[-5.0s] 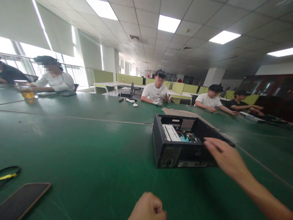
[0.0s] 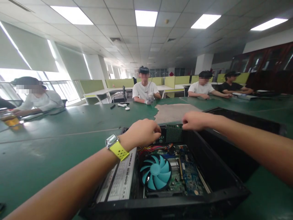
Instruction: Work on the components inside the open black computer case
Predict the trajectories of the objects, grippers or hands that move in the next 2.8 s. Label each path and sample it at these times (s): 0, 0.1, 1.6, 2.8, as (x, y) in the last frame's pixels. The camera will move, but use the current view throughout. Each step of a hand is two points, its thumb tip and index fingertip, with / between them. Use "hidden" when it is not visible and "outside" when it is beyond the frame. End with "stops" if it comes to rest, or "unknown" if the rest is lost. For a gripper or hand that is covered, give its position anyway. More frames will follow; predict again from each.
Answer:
black computer case with teal fan: (163, 174) (165, 176) (150, 168) (170, 114)
left hand: (162, 139)/(161, 139) (160, 140)/(156, 139) (115, 204)/(126, 187) (169, 195)/(164, 171)
right hand: (185, 126)/(188, 129) (179, 134)/(180, 136) (172, 187)/(175, 177) (193, 187)/(196, 157)

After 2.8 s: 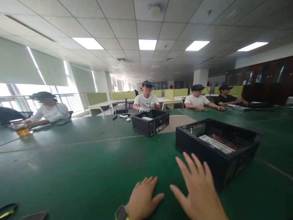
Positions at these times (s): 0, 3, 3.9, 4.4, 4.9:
black computer case with black fan and red card: (216, 147) (191, 193) (189, 186) (189, 194) (174, 173)
right hand: (175, 180)/(178, 156) (192, 195)/(192, 184) (197, 189)/(191, 180) unknown

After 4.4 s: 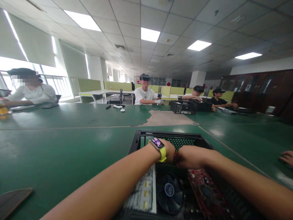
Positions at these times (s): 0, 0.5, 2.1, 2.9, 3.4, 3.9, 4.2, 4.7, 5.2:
black computer case with black fan and red card: (176, 178) (165, 160) (156, 150) (157, 152) (155, 150) (155, 149) (155, 150) (154, 148) (156, 147)
left hand: (173, 168)/(168, 166) (169, 181)/(166, 180) (175, 162)/(166, 156) (174, 153)/(163, 154) (166, 154)/(156, 155) (165, 155)/(158, 155) (165, 154)/(158, 155) (171, 154)/(164, 154) (173, 155)/(166, 155)

